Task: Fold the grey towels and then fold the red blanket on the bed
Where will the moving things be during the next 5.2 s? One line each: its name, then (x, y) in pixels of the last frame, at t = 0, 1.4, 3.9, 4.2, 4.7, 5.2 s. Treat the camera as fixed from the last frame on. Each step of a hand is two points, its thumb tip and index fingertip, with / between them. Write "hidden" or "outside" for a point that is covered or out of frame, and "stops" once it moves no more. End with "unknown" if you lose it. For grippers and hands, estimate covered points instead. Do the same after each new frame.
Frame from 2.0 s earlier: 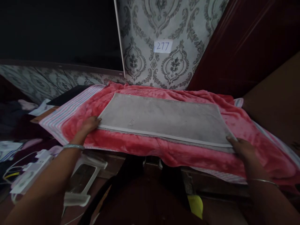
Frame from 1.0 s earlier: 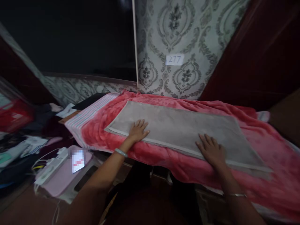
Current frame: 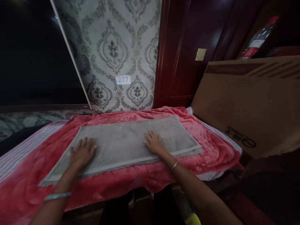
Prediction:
grey towel: (130, 144) (130, 144) (153, 142) (154, 142) (152, 143) (152, 142)
left hand: (94, 147)/(92, 142) (93, 131)/(92, 128) (109, 137)/(113, 134) (131, 151)/(132, 143) (131, 160)/(129, 146) (127, 162)/(127, 154)
right hand: (146, 142)/(145, 135) (174, 123)/(175, 120) (164, 143)/(163, 139) (164, 143)/(163, 139) (164, 142)/(163, 138) (135, 133)/(135, 130)

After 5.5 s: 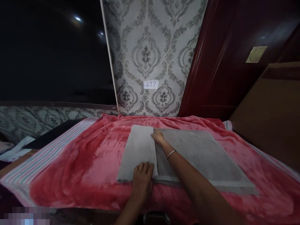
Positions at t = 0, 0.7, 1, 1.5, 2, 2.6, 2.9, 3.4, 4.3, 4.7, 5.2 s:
grey towel: (177, 156) (186, 153) (191, 153) (192, 154) (193, 157) (193, 158) (194, 159) (190, 155) stops
left hand: (146, 177)/(153, 165) (164, 175)/(170, 167) (172, 174)/(177, 167) (177, 176)/(182, 169) (168, 170)/(170, 156) (157, 169)/(153, 154) (158, 168)/(152, 154) (154, 157)/(151, 146) (157, 149)/(157, 141) (169, 139)/(169, 132) (169, 135)/(169, 130)
right hand: (151, 136)/(152, 129) (162, 137)/(160, 131) (170, 137)/(166, 130) (170, 136)/(167, 130) (169, 137)/(168, 131) (170, 138)/(169, 133) (172, 139)/(173, 132) (172, 149)/(171, 141) (160, 160)/(160, 148) stops

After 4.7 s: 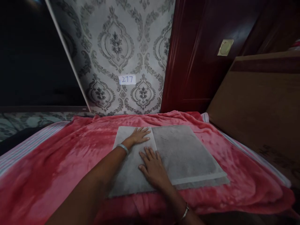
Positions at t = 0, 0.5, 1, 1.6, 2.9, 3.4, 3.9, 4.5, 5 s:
grey towel: (165, 156) (165, 156) (165, 156) (158, 153) (143, 160) (142, 160) (139, 158) stops
left hand: (149, 139)/(150, 132) (150, 134)/(150, 129) (142, 152)/(144, 144) (144, 154)/(145, 144) (120, 140)/(124, 138) unknown
right hand: (139, 166)/(139, 153) (138, 165)/(139, 152) (139, 166)/(140, 153) (215, 156)/(214, 151) (134, 168)/(132, 161) (137, 179)/(133, 168) (127, 177)/(121, 175) (122, 180)/(116, 179) (135, 166)/(136, 151)

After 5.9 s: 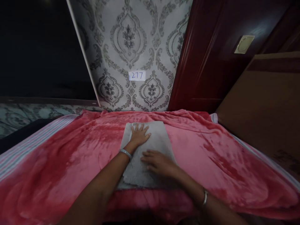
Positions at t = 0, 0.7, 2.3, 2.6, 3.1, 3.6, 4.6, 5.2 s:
grey towel: (147, 152) (147, 152) (147, 152) (148, 154) (147, 161) outside (138, 164) (139, 168)
left hand: (150, 134)/(148, 127) (151, 134)/(148, 127) (137, 179)/(139, 163) (153, 187)/(156, 163) (139, 179)/(151, 165) (118, 188)/(121, 168) (114, 156)/(110, 153) (138, 150)/(136, 140)
right hand: (145, 165)/(139, 158) (151, 131)/(152, 126) (173, 160)/(172, 150) (171, 163)/(168, 157) (173, 168)/(167, 165) unknown

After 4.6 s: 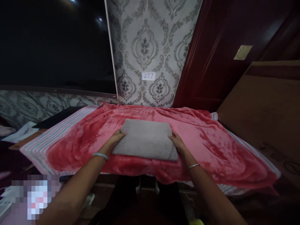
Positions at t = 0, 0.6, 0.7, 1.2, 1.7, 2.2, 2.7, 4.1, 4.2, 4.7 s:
left hand: (129, 133)/(125, 132) (146, 132)/(144, 125) (146, 133)/(144, 126) (145, 133)/(144, 126) (136, 130)/(135, 124) (137, 130)/(135, 124) (137, 136)/(138, 130) (141, 143)/(141, 137) (141, 143)/(140, 136) (141, 143)/(136, 136)
right hand: (168, 135)/(168, 132) (152, 131)/(154, 125) (152, 133)/(154, 127) (162, 133)/(166, 127) (138, 129)/(137, 124) (165, 131)/(167, 126) (140, 141)/(140, 133) (147, 132)/(148, 127) (146, 130)/(147, 126) (137, 130)/(138, 126)

